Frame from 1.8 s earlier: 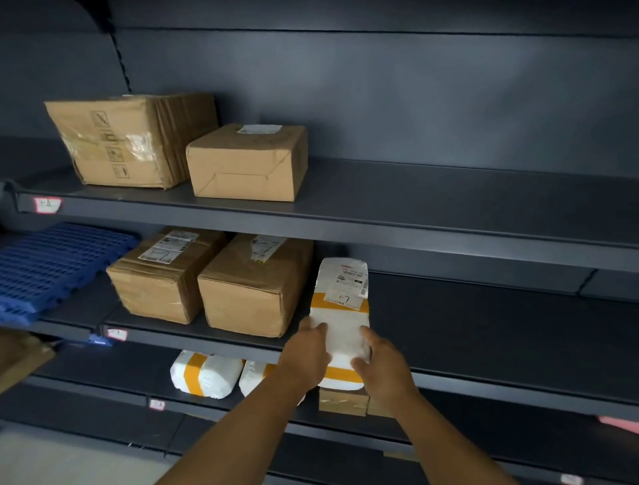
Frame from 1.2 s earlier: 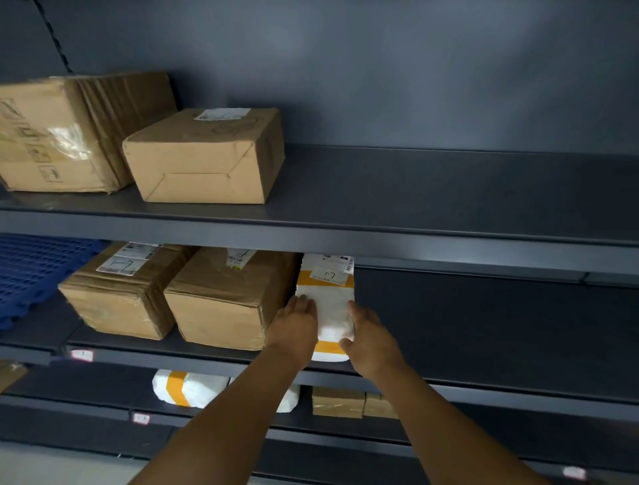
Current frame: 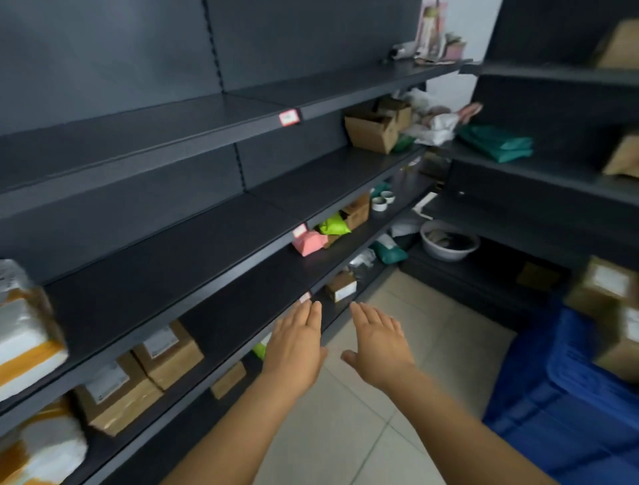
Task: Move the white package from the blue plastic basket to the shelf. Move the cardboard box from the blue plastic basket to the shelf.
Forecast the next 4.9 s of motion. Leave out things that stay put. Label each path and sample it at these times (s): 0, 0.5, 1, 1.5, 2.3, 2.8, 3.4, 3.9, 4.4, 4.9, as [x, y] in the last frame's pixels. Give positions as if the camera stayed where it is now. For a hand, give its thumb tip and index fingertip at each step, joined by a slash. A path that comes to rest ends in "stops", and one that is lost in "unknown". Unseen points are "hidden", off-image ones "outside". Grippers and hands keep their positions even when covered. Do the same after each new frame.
left hand: [329, 335]/[317, 288] [594, 411]/[573, 345] outside outside outside outside outside outside outside outside
right hand: [340, 345]/[352, 293] [601, 424]/[627, 366] outside outside outside outside outside outside outside outside

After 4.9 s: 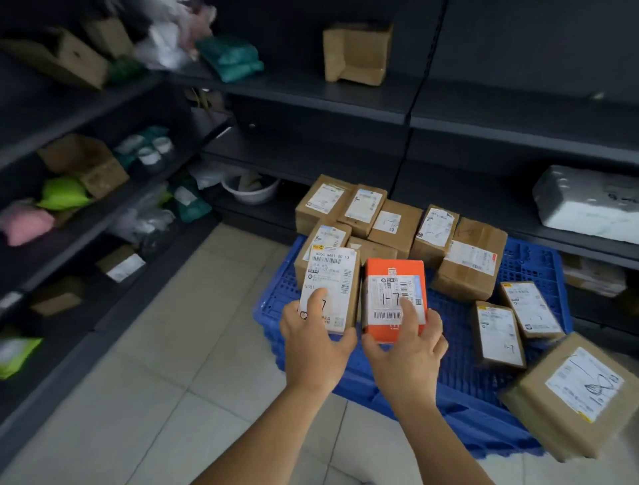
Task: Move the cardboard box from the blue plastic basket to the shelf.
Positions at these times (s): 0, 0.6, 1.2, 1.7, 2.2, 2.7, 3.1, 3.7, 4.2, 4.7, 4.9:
small cardboard box marked 1-7: [329, 288] outside outside outside outside outside outside outside hidden hidden hidden
orange box with black tape: [394, 299] outside outside outside outside outside outside outside stops
left hand: [352, 325]/[323, 284] outside outside outside outside outside outside outside outside [111, 231]/[118, 185] [154, 232]/[167, 191]
right hand: [366, 330]/[407, 295] outside outside outside outside outside outside outside outside [120, 234]/[160, 194] [161, 237]/[205, 204]

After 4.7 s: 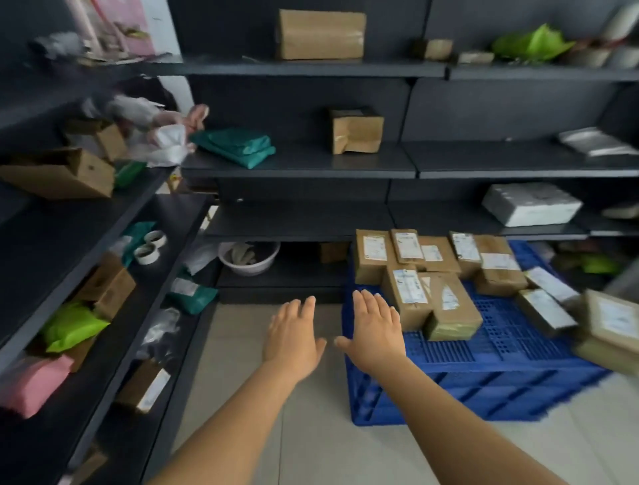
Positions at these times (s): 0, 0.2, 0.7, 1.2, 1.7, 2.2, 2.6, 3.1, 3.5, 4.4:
narrow cardboard box marked 1-6: [406, 296] [406, 296] [406, 296] [406, 296] [405, 292] [408, 283] [401, 277] [372, 269] [308, 272] hidden
cardboard box with torn label: [450, 306] [450, 306] [450, 306] [450, 306] [443, 301] [449, 295] [445, 286] [431, 257] [375, 229] hidden
left hand: [326, 329]/[310, 286] [356, 317]/[344, 277] [409, 305]/[395, 271] [427, 301]/[404, 281] [414, 306]/[394, 300] [418, 303]/[400, 289] [413, 311]/[397, 288] [389, 323]/[339, 292] [324, 345]/[242, 309] unknown
right hand: [336, 329]/[360, 281] [365, 319]/[394, 278] [423, 307]/[454, 279] [458, 307]/[484, 291] [453, 311]/[464, 304] [461, 313]/[467, 298] [464, 311]/[465, 286] [457, 295]/[457, 248] [407, 273]/[396, 204] unknown

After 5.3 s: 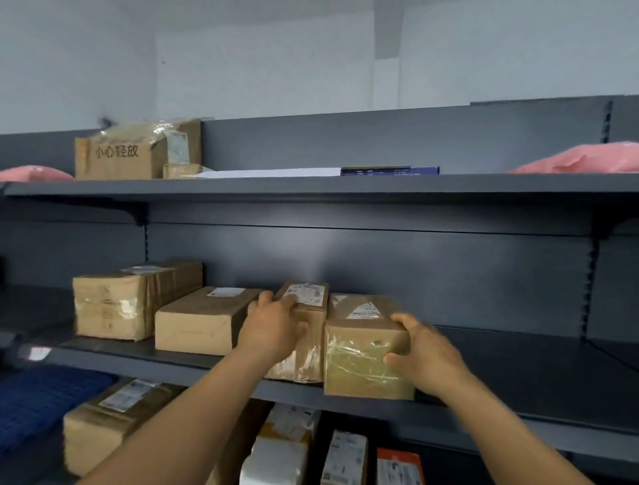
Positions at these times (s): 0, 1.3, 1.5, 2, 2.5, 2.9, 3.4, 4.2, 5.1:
narrow cardboard box marked 1-6: [300, 330] [285, 327] stops
cardboard box with torn label: [367, 345] [353, 332] stops
left hand: [305, 320]/[294, 295] outside outside unknown
right hand: [387, 355]/[390, 311] outside outside unknown

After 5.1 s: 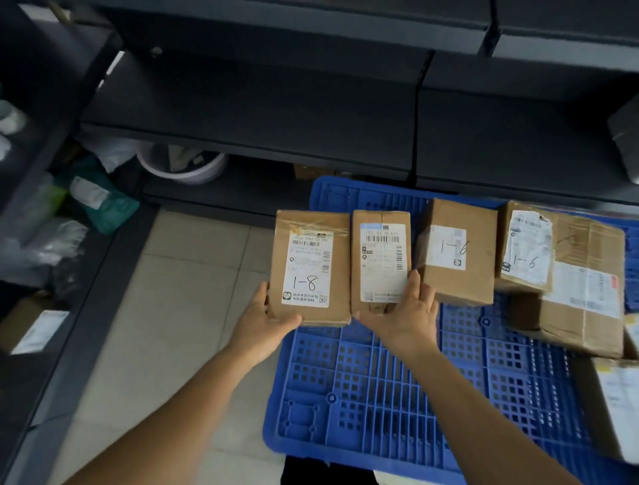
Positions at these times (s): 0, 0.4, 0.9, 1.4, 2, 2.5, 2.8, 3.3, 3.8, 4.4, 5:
cardboard box marked 1-8: [310, 267] [306, 276] [310, 274] [276, 287] outside hidden hidden hidden hidden hidden hidden
narrow cardboard box with blue-topped label: [381, 263] [376, 257] [380, 252] [354, 248] [46, 233] hidden hidden hidden hidden hidden hidden
left hand: [298, 318]/[284, 286] [290, 318]/[274, 291] [296, 321]/[272, 285] [266, 342]/[242, 307] outside unknown
right hand: [356, 310]/[416, 267] [352, 305]/[412, 261] [350, 300]/[401, 259] [333, 312]/[380, 251] outside unknown

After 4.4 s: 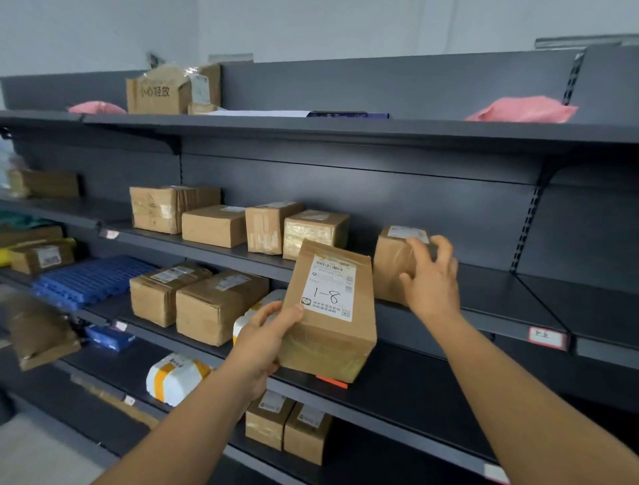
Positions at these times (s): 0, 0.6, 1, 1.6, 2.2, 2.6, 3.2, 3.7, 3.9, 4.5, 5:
cardboard box marked 1-8: [329, 310] [323, 319] [302, 368] outside outside [356, 463] [354, 445] [357, 448] [357, 448] [357, 448] hidden
narrow cardboard box with blue-topped label: [399, 262] [391, 252] [403, 251] [403, 251] [403, 251] [403, 251] [403, 251] [403, 251] [403, 251] [403, 251] hidden
left hand: [301, 306]/[292, 303] [294, 317]/[290, 313] [268, 364]/[268, 363] outside outside/[334, 484] [344, 473]/[346, 460] [340, 470]/[347, 435] outside/[353, 482] outside unknown
right hand: [405, 274]/[410, 240] [380, 269]/[393, 238] [301, 382]/[345, 334] outside outside outside/[372, 465] [359, 475]/[371, 446] outside outside unknown

